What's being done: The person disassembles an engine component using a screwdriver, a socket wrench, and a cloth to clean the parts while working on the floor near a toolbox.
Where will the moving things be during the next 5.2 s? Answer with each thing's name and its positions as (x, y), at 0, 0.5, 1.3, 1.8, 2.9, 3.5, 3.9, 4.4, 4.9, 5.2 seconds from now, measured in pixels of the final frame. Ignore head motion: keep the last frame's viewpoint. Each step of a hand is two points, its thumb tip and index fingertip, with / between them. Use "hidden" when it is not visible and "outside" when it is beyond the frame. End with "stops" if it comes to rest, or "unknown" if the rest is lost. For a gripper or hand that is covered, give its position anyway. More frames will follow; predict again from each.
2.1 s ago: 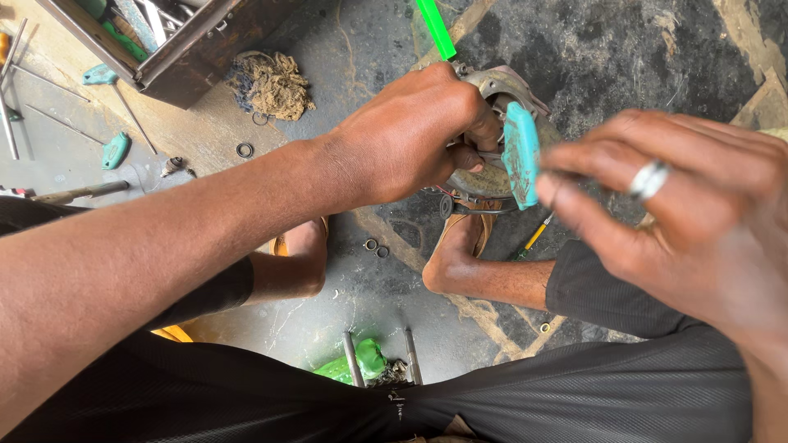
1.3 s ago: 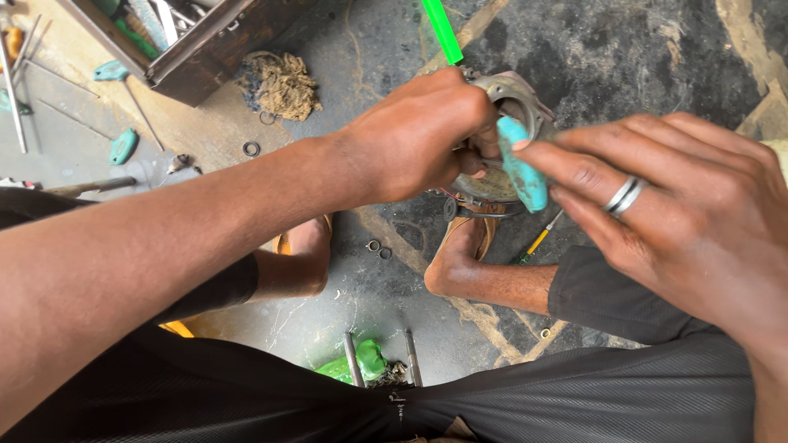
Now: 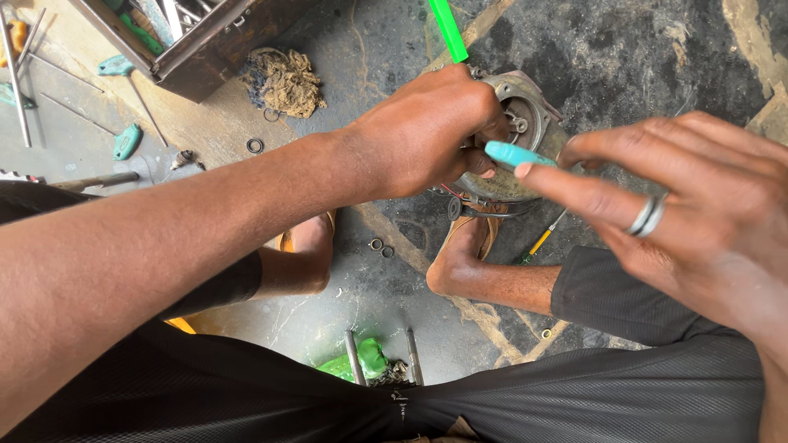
teal T-handle screwdriver: (517, 156) (517, 174) (518, 166) (508, 170) (523, 168) (520, 173) (521, 197) (539, 172) (549, 155) (512, 204)
left hand: (477, 165)/(489, 149) (475, 160)/(494, 150) (471, 167)/(493, 153) (476, 175)/(488, 156) (462, 144)/(438, 121) (478, 131)/(444, 139) (484, 129)/(450, 146) (476, 135)/(442, 143) (499, 127)/(457, 146) (473, 151)/(444, 142)
right hand: (578, 209)/(543, 167) (573, 201)/(557, 166) (569, 186)/(553, 148) (567, 211)/(509, 172) (509, 207)/(505, 160) (500, 205)/(505, 150) (541, 242)/(489, 191) (522, 187)/(509, 134) (530, 151)/(527, 144) (476, 138)/(484, 178)

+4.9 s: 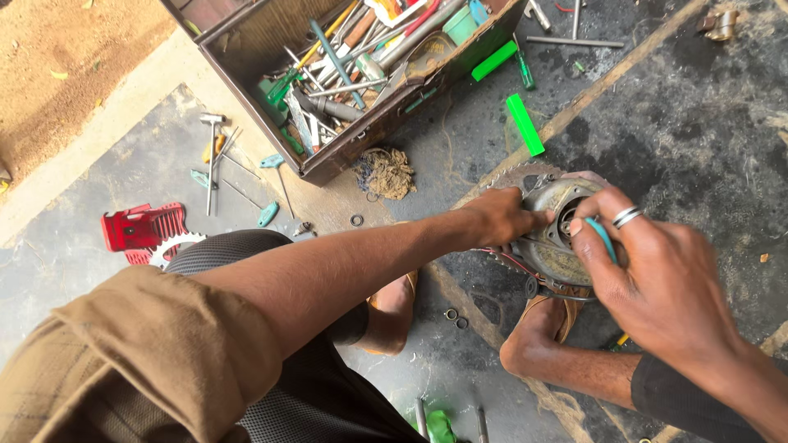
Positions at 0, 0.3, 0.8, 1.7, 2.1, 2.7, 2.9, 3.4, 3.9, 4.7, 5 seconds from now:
teal T-handle screwdriver: (600, 236) (563, 275) (550, 263) hidden hidden hidden hidden hidden (536, 274) (642, 305) (633, 308)
left hand: (560, 212)/(524, 227) (539, 232)/(512, 222) (537, 229)/(510, 204) (554, 220)/(550, 201) (568, 207)/(504, 208) (579, 208)/(510, 208) (580, 203)/(511, 210) (574, 203)/(514, 200) (544, 210)/(505, 203) (542, 237)/(519, 163) (534, 237)/(523, 158)
right hand: (581, 232)/(580, 227) (530, 220)/(538, 252) (528, 216)/(536, 250) (486, 257)/(499, 248) (513, 254)/(511, 232) (486, 239)/(526, 258) (492, 229)/(515, 243) (496, 210)/(508, 230) (571, 282)/(545, 249) (648, 307)/(615, 273) (652, 321)/(614, 283)

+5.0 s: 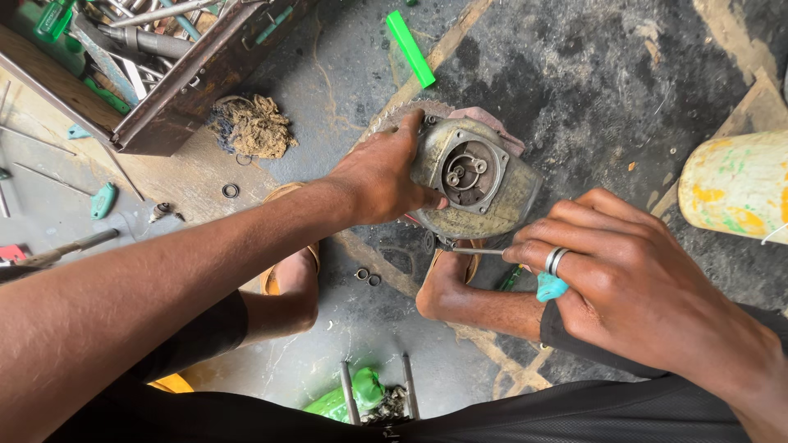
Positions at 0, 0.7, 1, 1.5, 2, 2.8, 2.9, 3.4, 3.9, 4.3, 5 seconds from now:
teal T-handle screwdriver: (548, 282) (542, 273) (522, 262) (508, 293) (511, 284) (534, 251) (525, 267) (522, 247) (526, 267) (517, 277) (524, 291)
left hand: (440, 207)/(418, 108) (440, 205)/(416, 105) (441, 206)/(414, 105) (438, 209)/(424, 97) (431, 207)/(418, 100) (442, 199)/(425, 94) (440, 197)/(421, 96) (443, 200)/(427, 96) (441, 199)/(426, 96) stops
right hand: (566, 291)/(527, 257) (562, 275)/(516, 249) (548, 254)/(499, 237) (525, 347)/(486, 274) (483, 322)/(485, 259) (491, 266)/(502, 222) (499, 307)/(511, 257) (523, 273)/(512, 228) (519, 289)/(549, 265) (521, 322)/(503, 260) (517, 333)/(522, 271)

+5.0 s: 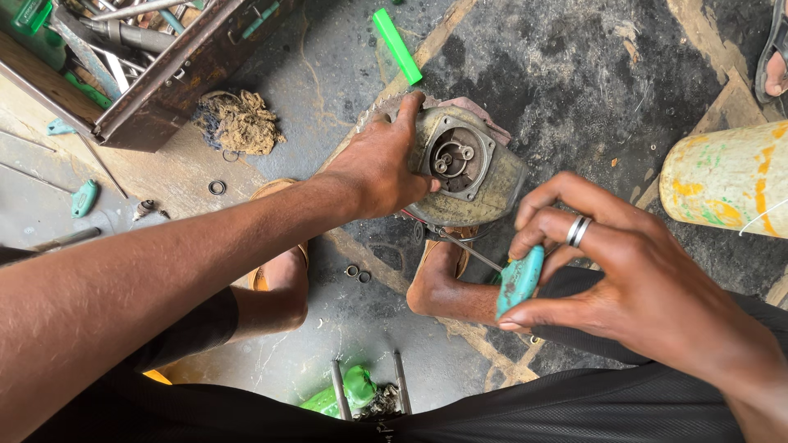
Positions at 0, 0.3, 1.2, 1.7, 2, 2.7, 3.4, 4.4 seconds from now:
teal T-handle screwdriver: (517, 279) (478, 246) (490, 274) (505, 256) (507, 274) (515, 275) (508, 260) (518, 258)
right hand: (511, 321)/(515, 260) (513, 281)/(495, 234) (519, 325)/(483, 252) (508, 281)/(524, 256) (516, 323)/(495, 247) (511, 303)/(499, 269) (475, 271)/(459, 247) (475, 250)/(470, 240)

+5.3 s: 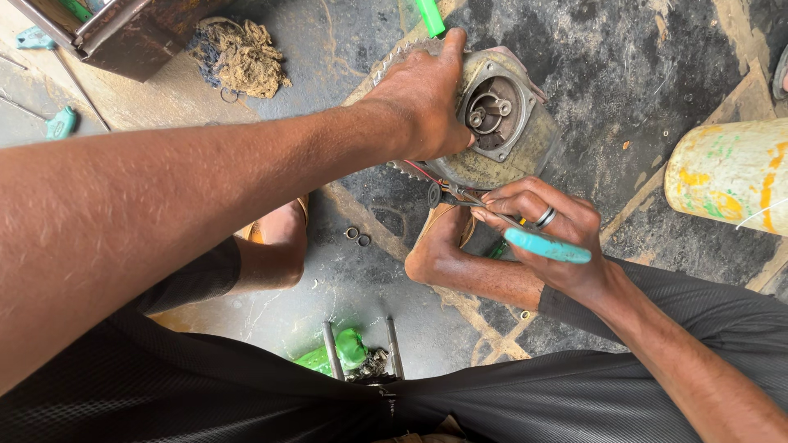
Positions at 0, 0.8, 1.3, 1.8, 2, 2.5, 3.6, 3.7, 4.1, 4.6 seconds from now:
teal T-handle screwdriver: (542, 244) (538, 260) (542, 260) (560, 226) (549, 240) (535, 255) (556, 236) (554, 241) (544, 233) (526, 238)
right hand: (487, 219)/(491, 214) (478, 237)/(499, 186) (520, 308)/(538, 201) (534, 234)/(530, 211) (528, 293)/(513, 214) (559, 206)/(572, 182) (543, 234)/(552, 175) (542, 239)/(543, 203) (540, 251)/(545, 218) (536, 259)/(555, 214)

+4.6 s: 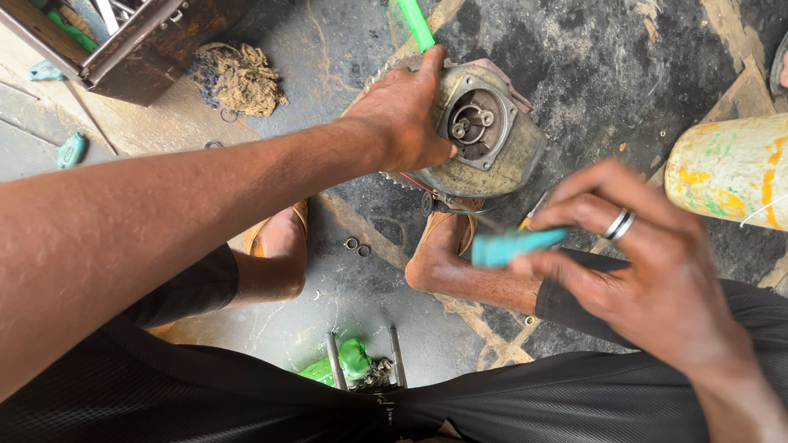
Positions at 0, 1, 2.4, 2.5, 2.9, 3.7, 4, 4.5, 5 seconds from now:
teal T-handle screwdriver: (511, 245) (533, 218) (535, 219) (535, 224) (542, 240) (533, 223) (543, 221) (523, 242) (514, 239)
right hand: (521, 264)/(536, 220) (541, 241)/(554, 201) (524, 274)/(528, 197) (548, 284)/(539, 202) (538, 227)/(545, 195) (527, 280)/(524, 208) (535, 227)/(567, 229) (531, 295)/(519, 204) (507, 279)/(497, 224)

